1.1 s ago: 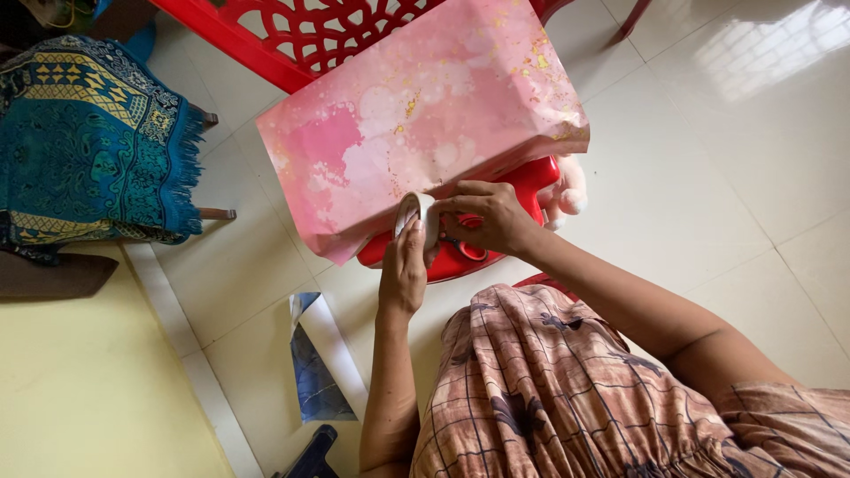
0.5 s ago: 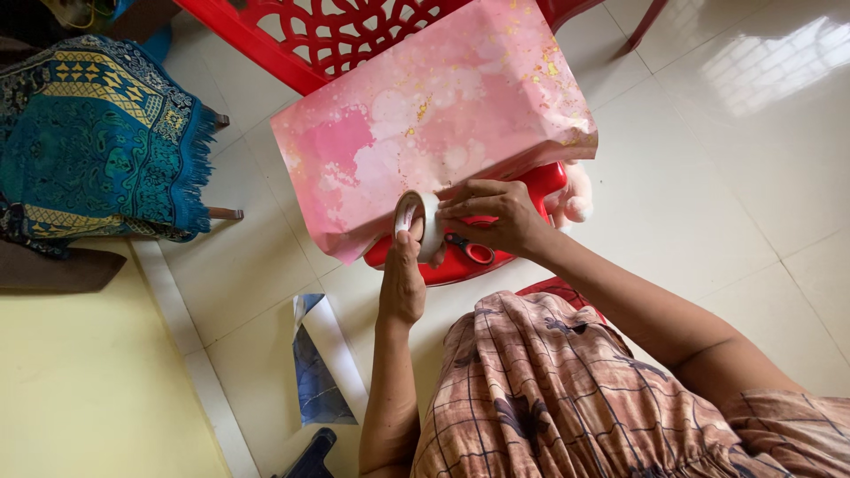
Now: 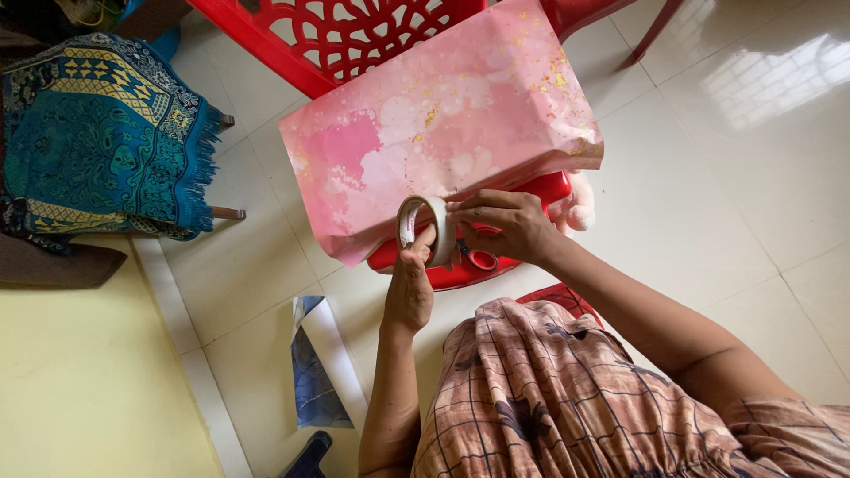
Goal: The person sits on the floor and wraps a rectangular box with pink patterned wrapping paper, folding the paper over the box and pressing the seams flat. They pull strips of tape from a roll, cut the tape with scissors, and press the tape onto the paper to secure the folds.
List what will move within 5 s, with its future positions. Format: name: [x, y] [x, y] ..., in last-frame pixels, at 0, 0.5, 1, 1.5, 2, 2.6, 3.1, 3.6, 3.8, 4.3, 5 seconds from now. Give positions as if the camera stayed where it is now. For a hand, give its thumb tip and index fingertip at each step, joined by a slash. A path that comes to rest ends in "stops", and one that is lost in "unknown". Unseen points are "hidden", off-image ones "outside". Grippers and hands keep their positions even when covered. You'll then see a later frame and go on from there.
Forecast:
roll of clear tape: [424, 231] [430, 226] [436, 242] [448, 281] [438, 295] [407, 290] [405, 290] [427, 298] [437, 303] [438, 304] [420, 297]
red and black scissors: [466, 252] [466, 252] [466, 252] [466, 252] [466, 252] [466, 252] [470, 252] [507, 258] [497, 260] [497, 253] [450, 240]
left hand: [405, 257]/[432, 224] [453, 241]/[456, 244] [444, 245]/[413, 203] [454, 308]/[441, 225] [451, 288]/[460, 235] [416, 274]/[401, 213] [417, 299]/[384, 218] [439, 315]/[424, 222] [448, 315]/[438, 224] [448, 319]/[438, 220] [430, 309]/[404, 211]
right hand: [460, 232]/[454, 216] [463, 231]/[462, 211] [464, 224]/[466, 224] [474, 207]/[479, 209] [467, 220]/[471, 222] [472, 245]/[472, 236] [500, 253]/[487, 238] [546, 294]/[520, 257] [535, 294]/[515, 264] [528, 281]/[522, 259] [458, 244]/[456, 234]

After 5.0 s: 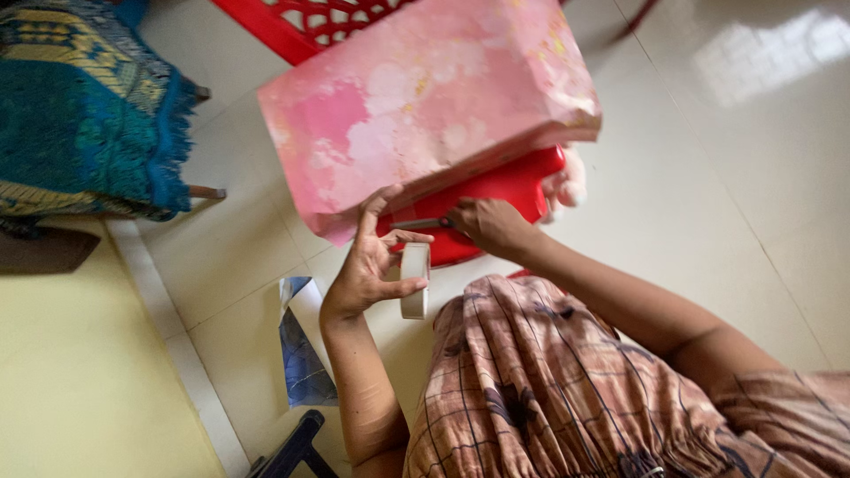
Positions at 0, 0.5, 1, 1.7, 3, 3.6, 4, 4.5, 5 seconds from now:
roll of clear tape: [414, 280] [462, 280] [471, 266] [455, 268] [474, 251] [471, 259] [452, 274] [445, 281] [414, 272]
left hand: [425, 292]/[397, 191] [472, 289]/[467, 194] [477, 275]/[491, 204] [463, 276]/[472, 210] [495, 280]/[487, 193] [478, 279]/[482, 226] [462, 288]/[467, 211] [456, 294]/[474, 211] [417, 278]/[417, 200]
right hand: [453, 227]/[450, 217] [473, 200]/[466, 196] [555, 206]/[558, 196] [554, 204]/[541, 192] [501, 236]/[495, 228] [506, 206]/[505, 201] [502, 197]/[502, 197] [499, 205]/[498, 202] [462, 233]/[463, 221]

